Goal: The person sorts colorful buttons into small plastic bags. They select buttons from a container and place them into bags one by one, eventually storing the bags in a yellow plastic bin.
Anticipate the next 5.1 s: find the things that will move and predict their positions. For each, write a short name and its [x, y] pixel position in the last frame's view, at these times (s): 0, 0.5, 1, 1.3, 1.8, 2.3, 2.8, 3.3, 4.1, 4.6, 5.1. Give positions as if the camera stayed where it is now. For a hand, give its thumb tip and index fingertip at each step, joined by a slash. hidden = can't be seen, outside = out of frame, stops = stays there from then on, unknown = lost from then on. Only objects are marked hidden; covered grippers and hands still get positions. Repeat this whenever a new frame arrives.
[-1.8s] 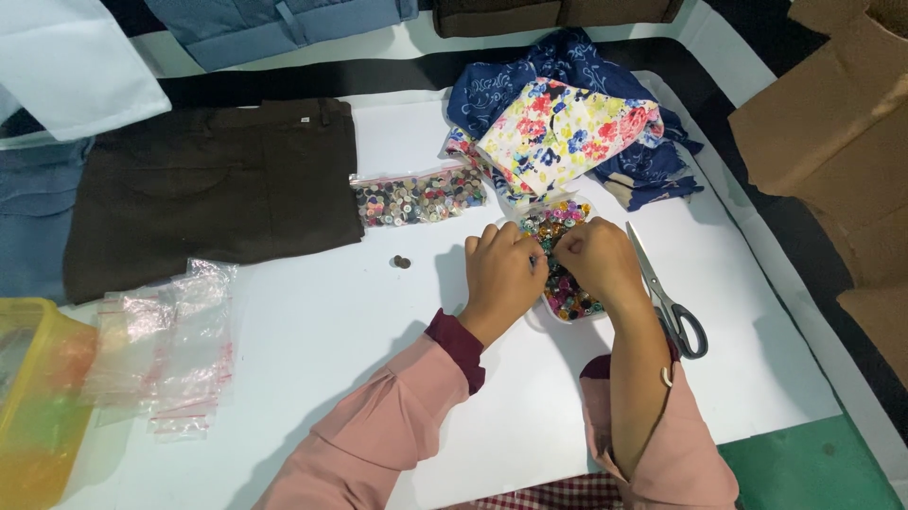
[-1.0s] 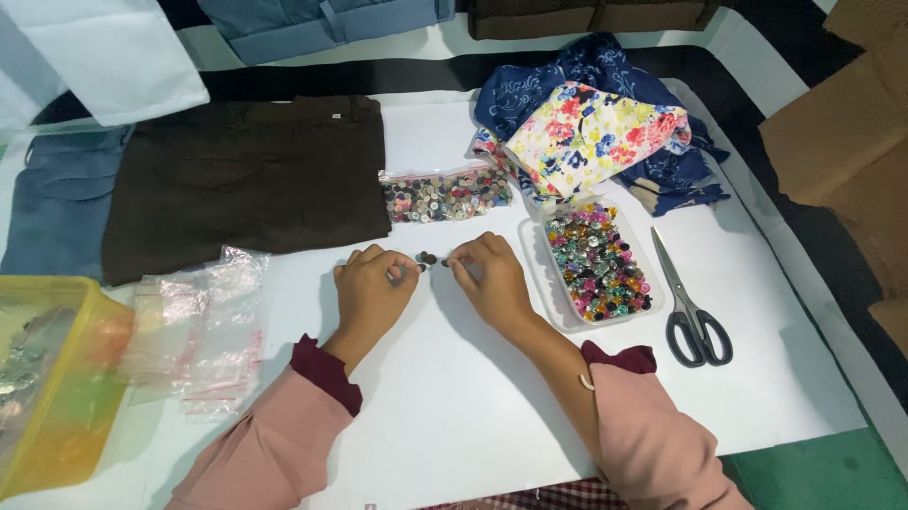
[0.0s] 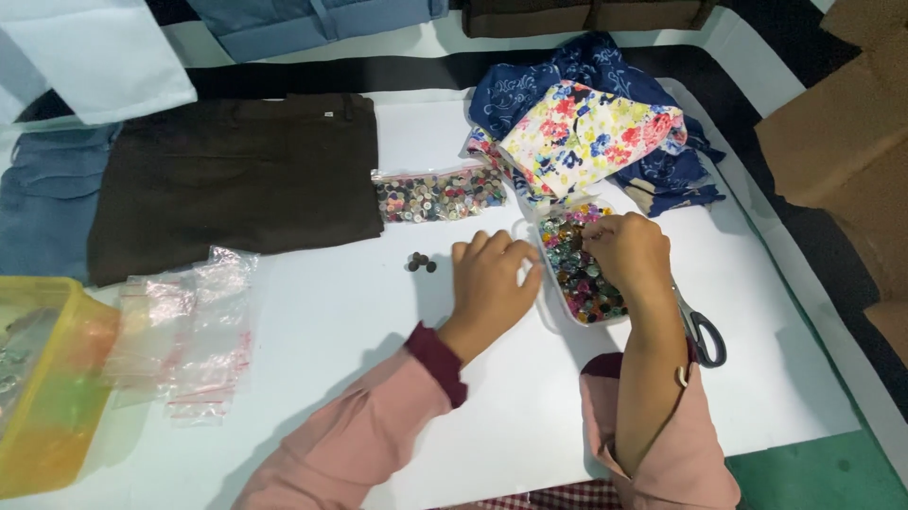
dark round button: hidden hidden hidden hidden hidden hidden [472, 227] [411, 267] stops
left hand: [533, 269]/[530, 265] [567, 234]/[570, 229] [570, 229]/[567, 238] [567, 228]/[571, 229] [565, 234]/[575, 230] [571, 233]/[574, 229] [469, 234]/[480, 221] [405, 276]/[408, 258] [432, 246]/[438, 230] [558, 233]/[567, 229] [564, 226]/[566, 220]
right hand: [595, 244]/[588, 236] [590, 248]/[583, 237] [595, 249]/[588, 242] [588, 249]/[580, 239] [598, 243]/[591, 234] [600, 241]/[592, 233] [562, 219]/[558, 215] [441, 266]/[438, 264] [574, 216]/[570, 203] [596, 228]/[592, 221] [585, 245]/[588, 237]

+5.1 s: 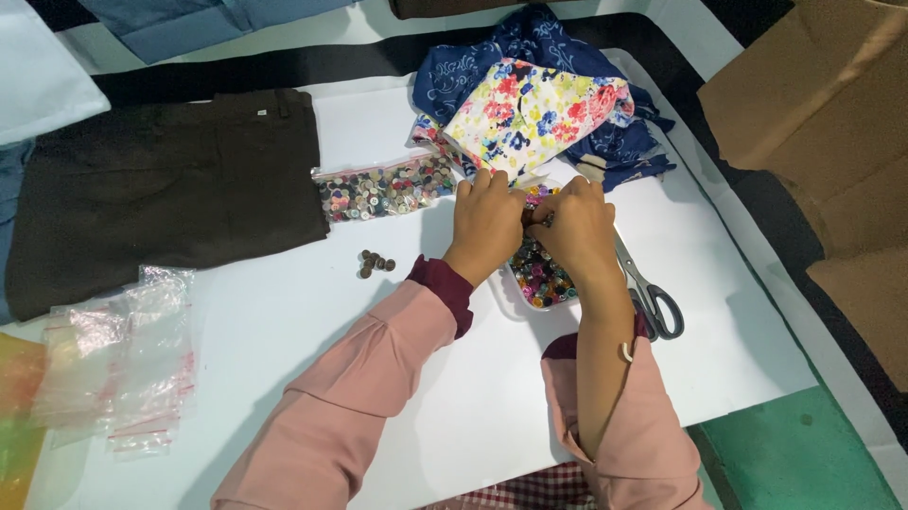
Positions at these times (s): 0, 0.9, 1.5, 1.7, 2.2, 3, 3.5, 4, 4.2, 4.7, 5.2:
small clear zip bag: hidden hidden hidden hidden hidden hidden [124, 432] [144, 419] [146, 419] [134, 417] [119, 392]
dark round button: hidden [549, 219] [546, 220] [541, 218] [391, 268] [381, 277] [374, 284] stops
left hand: [514, 213]/[515, 206] [516, 204]/[515, 209] [519, 205]/[516, 205] [487, 202]/[485, 199] [364, 286]/[360, 278] [263, 340]/[258, 325] [110, 462]/[92, 430] [103, 455]/[102, 417] [114, 453]/[113, 419] [91, 448]/[93, 424] [114, 436]/[83, 444]
right hand: [537, 230]/[539, 222] [542, 224]/[538, 225] [534, 226]/[536, 223] [530, 220]/[534, 217] [404, 269]/[403, 265] [369, 292]/[361, 287] [175, 429]/[141, 415] [163, 448]/[162, 420] [174, 431]/[173, 419] [176, 411]/[150, 401] [173, 362]/[160, 357]

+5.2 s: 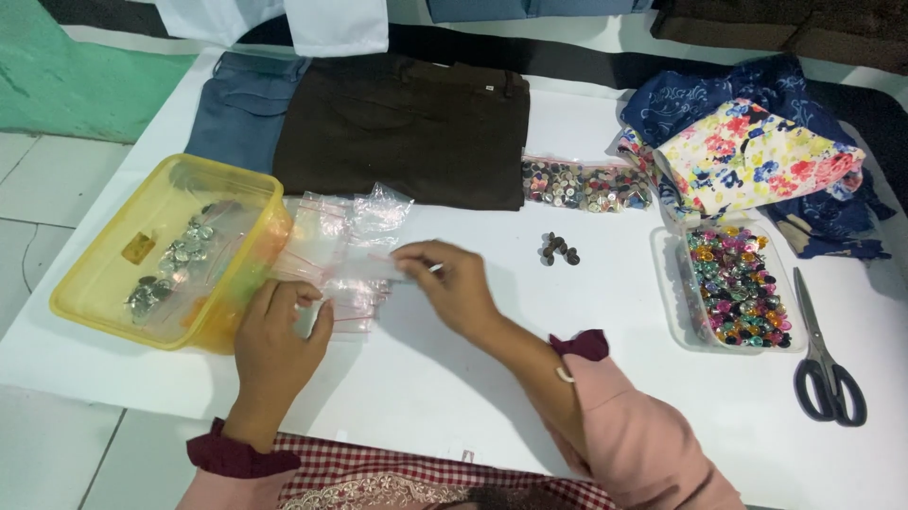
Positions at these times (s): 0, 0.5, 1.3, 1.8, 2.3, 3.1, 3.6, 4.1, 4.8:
small clear zip bag: [363, 269] [483, 314] [515, 244] [524, 261] [516, 260] [518, 261] [528, 257] [525, 246] [522, 239]
left hand: [328, 305]/[313, 301] [483, 297]/[484, 287] [528, 244]/[508, 244] [541, 263]/[521, 263] [534, 257]/[517, 260] [528, 271]/[526, 246] [546, 274]/[542, 236] [541, 260]/[530, 225] [533, 256]/[524, 213]
right hand: [400, 263]/[393, 255] [491, 289]/[485, 269] [574, 259]/[574, 252] [544, 242]/[549, 229] [541, 245]/[539, 240] [532, 257]/[532, 243] [550, 260]/[538, 249] [577, 245]/[563, 224] [568, 249]/[560, 228]

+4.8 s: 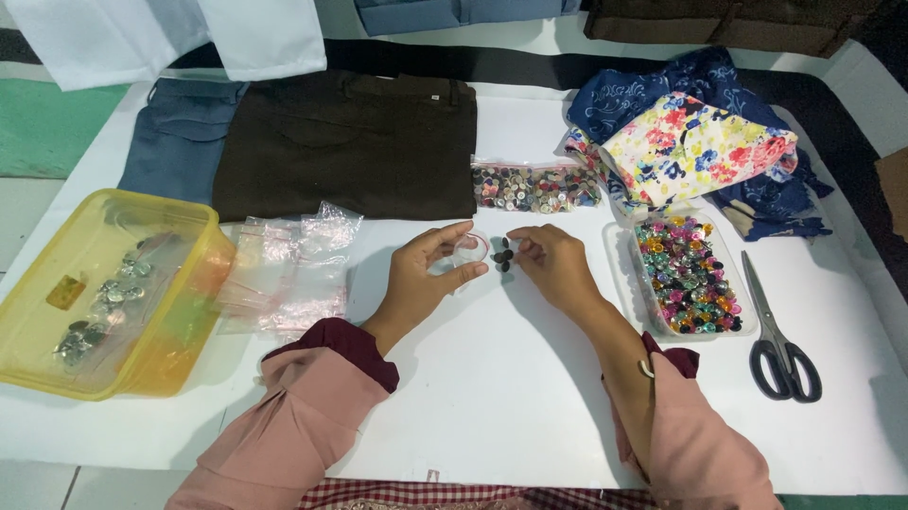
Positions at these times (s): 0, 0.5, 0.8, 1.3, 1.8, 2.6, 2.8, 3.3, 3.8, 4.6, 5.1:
small clear zip bag: [470, 254] [477, 274] [473, 264] [468, 258] [474, 260] [477, 262] [474, 260] [480, 269] [480, 280] [353, 293] [70, 288]
left hand: [483, 270]/[470, 227] [505, 288]/[495, 249] [489, 273]/[475, 232] [484, 267]/[467, 228] [490, 274]/[477, 235] [492, 275]/[481, 238] [489, 273]/[479, 237] [490, 269]/[462, 213] [485, 266]/[483, 219] [345, 311]/[356, 286] [62, 326]/[61, 302]
right hand: [522, 257]/[512, 237] [493, 255]/[492, 232] [511, 257]/[502, 241] [504, 271]/[495, 260] [509, 252]/[513, 241] [507, 260]/[497, 235] [510, 259]/[502, 255] [514, 236]/[509, 223] [496, 250]/[488, 239] [352, 261]/[354, 221] [71, 271]/[73, 237]

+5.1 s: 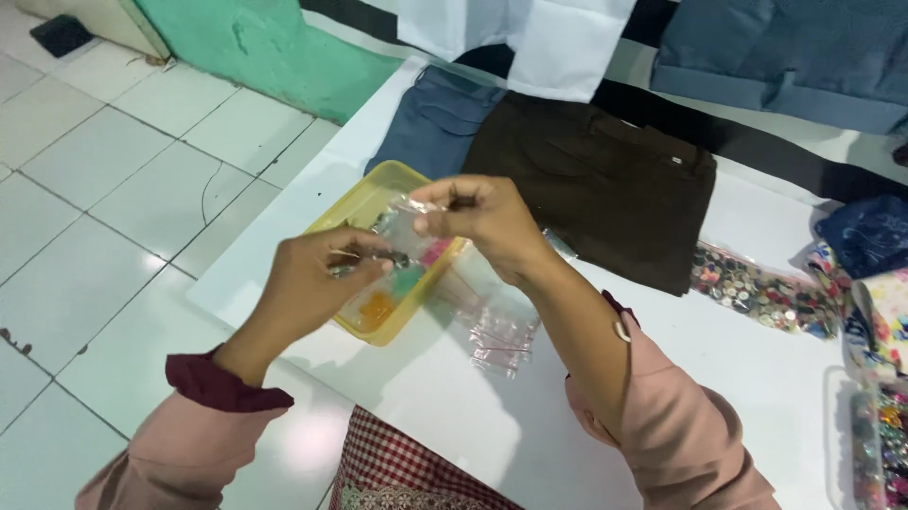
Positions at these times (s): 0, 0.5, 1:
small clear zip bag: [403, 238] [391, 232] [396, 221]
left hand: [387, 265]/[390, 244] [364, 234]/[374, 228] [374, 224]/[374, 227]
right hand: [416, 227]/[417, 197] [408, 244]/[396, 239] [429, 243]/[423, 244]

